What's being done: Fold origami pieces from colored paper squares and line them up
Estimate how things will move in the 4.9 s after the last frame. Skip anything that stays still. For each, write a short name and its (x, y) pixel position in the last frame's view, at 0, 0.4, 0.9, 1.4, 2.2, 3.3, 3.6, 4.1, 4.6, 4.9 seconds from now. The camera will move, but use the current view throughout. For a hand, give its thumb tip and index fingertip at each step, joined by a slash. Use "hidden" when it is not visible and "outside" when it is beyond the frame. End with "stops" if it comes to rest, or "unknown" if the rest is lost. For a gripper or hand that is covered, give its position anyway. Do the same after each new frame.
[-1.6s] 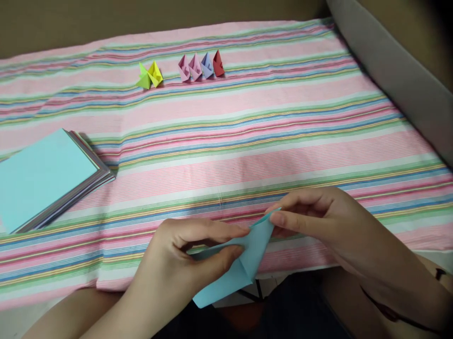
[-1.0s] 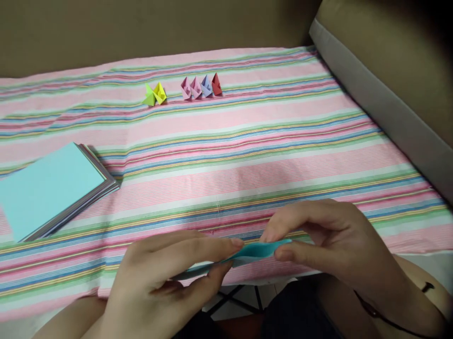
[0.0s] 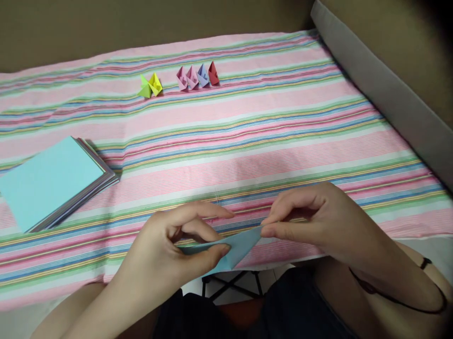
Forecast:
light blue folded paper: (225, 252) (222, 252) (218, 245) (218, 250) (220, 245) (221, 244) (219, 243) stops
left hand: (226, 246)/(229, 218) (226, 239)/(225, 215) (226, 229)/(221, 202) (229, 233)/(226, 206) (233, 225)/(227, 201) (234, 222)/(228, 201) (234, 221)/(227, 199) (233, 222)/(225, 199) stops
right hand: (259, 233)/(263, 234) (260, 223)/(261, 227) (250, 218)/(242, 206) (251, 217)/(256, 223) (249, 200)/(249, 209) (248, 204)/(254, 207) (249, 202)/(251, 204) (253, 196)/(249, 201) (247, 206)/(250, 208) (252, 196)/(250, 204)

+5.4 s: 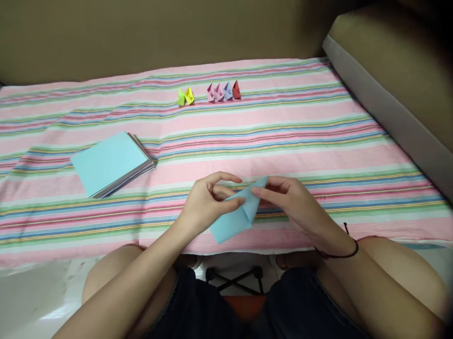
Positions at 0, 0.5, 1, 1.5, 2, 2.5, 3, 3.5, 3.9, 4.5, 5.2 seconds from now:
light blue folded paper: (236, 212) (239, 215) (239, 215) (239, 220) (243, 223) (238, 214) (235, 212) (232, 207) (230, 200) stops
left hand: (247, 200)/(241, 184) (251, 205)/(246, 191) (252, 208)/(248, 194) (254, 208)/(248, 197) (255, 211)/(252, 203) (245, 192)/(244, 199) (243, 188)/(241, 196) (240, 185)/(237, 191) (236, 180)/(233, 184) (236, 179)/(234, 184) (231, 174)/(227, 180)
right hand: (253, 190)/(254, 196) (253, 190)/(255, 197) (254, 191)/(255, 199) (257, 192)/(255, 199) (259, 199)/(255, 199) (248, 205)/(242, 204) (243, 206)/(239, 208) (244, 210)/(242, 211) (242, 206)/(237, 200) (238, 196)/(249, 219) (241, 194)/(252, 219)

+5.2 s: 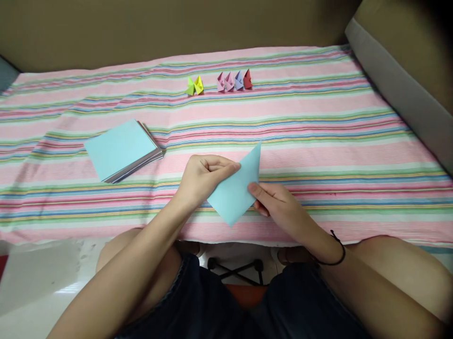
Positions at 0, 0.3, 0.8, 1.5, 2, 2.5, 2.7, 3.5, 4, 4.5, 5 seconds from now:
light blue folded paper: (235, 190) (224, 175) (235, 191) (229, 180) (233, 185) (233, 186) (232, 186) (225, 174) (230, 183) (233, 183) (236, 169)
left hand: (239, 163)/(235, 169) (226, 153)/(222, 160) (243, 168)/(239, 173) (229, 156)/(226, 163) (238, 162)/(235, 169) (237, 162)/(234, 169) (237, 162)/(233, 169) (224, 152)/(223, 159) (233, 160)/(231, 166) (227, 155)/(225, 162) (226, 153)/(226, 156)
right hand: (249, 183)/(258, 209) (257, 177)/(259, 202) (246, 185)/(265, 202) (256, 188)/(261, 202) (250, 184)/(263, 199) (255, 189)/(264, 202) (256, 190)/(264, 202) (262, 192)/(275, 203) (254, 183)/(261, 198) (259, 188)/(268, 199) (256, 167)/(252, 169)

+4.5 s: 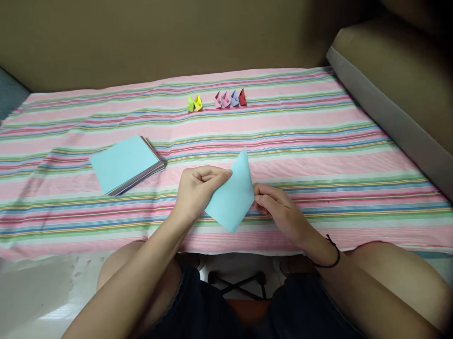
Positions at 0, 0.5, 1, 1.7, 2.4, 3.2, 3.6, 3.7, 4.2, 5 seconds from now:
light blue folded paper: (232, 194) (234, 181) (241, 183) (243, 188) (247, 238) (277, 242) (286, 230) (274, 234) (260, 240) (274, 231)
left hand: (226, 168)/(225, 175) (225, 166)/(226, 168) (232, 169)/(232, 171) (235, 171)/(236, 177) (246, 212)/(249, 217) (238, 222)/(236, 223) (222, 189)/(221, 194) (234, 190)/(235, 197) (249, 217)/(250, 219) (255, 208)/(253, 208)
right hand: (257, 198)/(265, 208) (253, 178)/(250, 180) (263, 177)/(253, 180) (257, 178)/(255, 185) (246, 213)/(247, 222) (265, 219)/(266, 223) (277, 208)/(278, 211) (269, 211)/(270, 215) (253, 217)/(256, 223) (265, 206)/(265, 211)

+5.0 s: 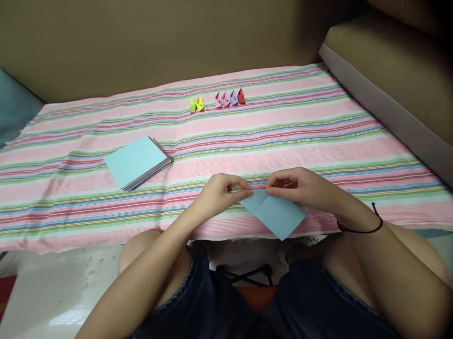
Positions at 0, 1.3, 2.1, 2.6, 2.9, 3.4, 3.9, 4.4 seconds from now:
light blue folded paper: (274, 211) (274, 192) (258, 186) (259, 178) (257, 179) (251, 188) (251, 195) (252, 193)
left hand: (256, 192)/(255, 194) (246, 176)/(222, 187) (244, 172)/(239, 174) (234, 167)/(233, 173) (244, 180)/(238, 184) (235, 172)/(244, 171) (249, 206)/(253, 203) (248, 204)/(250, 206)
right hand: (265, 190)/(265, 195) (267, 173)/(268, 180) (263, 170)/(259, 172) (264, 173)/(262, 169) (264, 174)/(263, 169) (263, 203)/(255, 205) (261, 213)/(255, 210) (262, 209)/(254, 191)

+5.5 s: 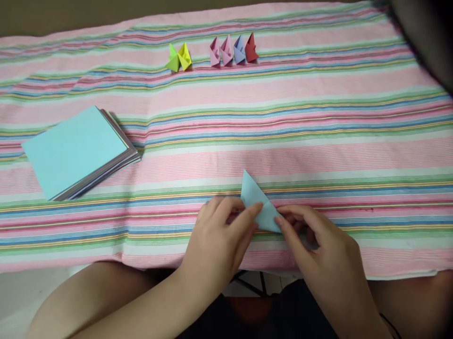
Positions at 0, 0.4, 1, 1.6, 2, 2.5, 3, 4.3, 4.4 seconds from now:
left hand: (254, 224)/(264, 207) (252, 228)/(266, 209) (253, 229)/(266, 208) (252, 227)/(265, 206) (252, 227)/(265, 207) (241, 242)/(249, 226) (237, 241)/(238, 237) (235, 241)/(244, 227) (234, 242)/(243, 227)
right hand: (280, 219)/(276, 215) (282, 218)/(279, 214) (282, 218)/(281, 214) (281, 222)/(271, 203) (278, 222)/(267, 203) stops

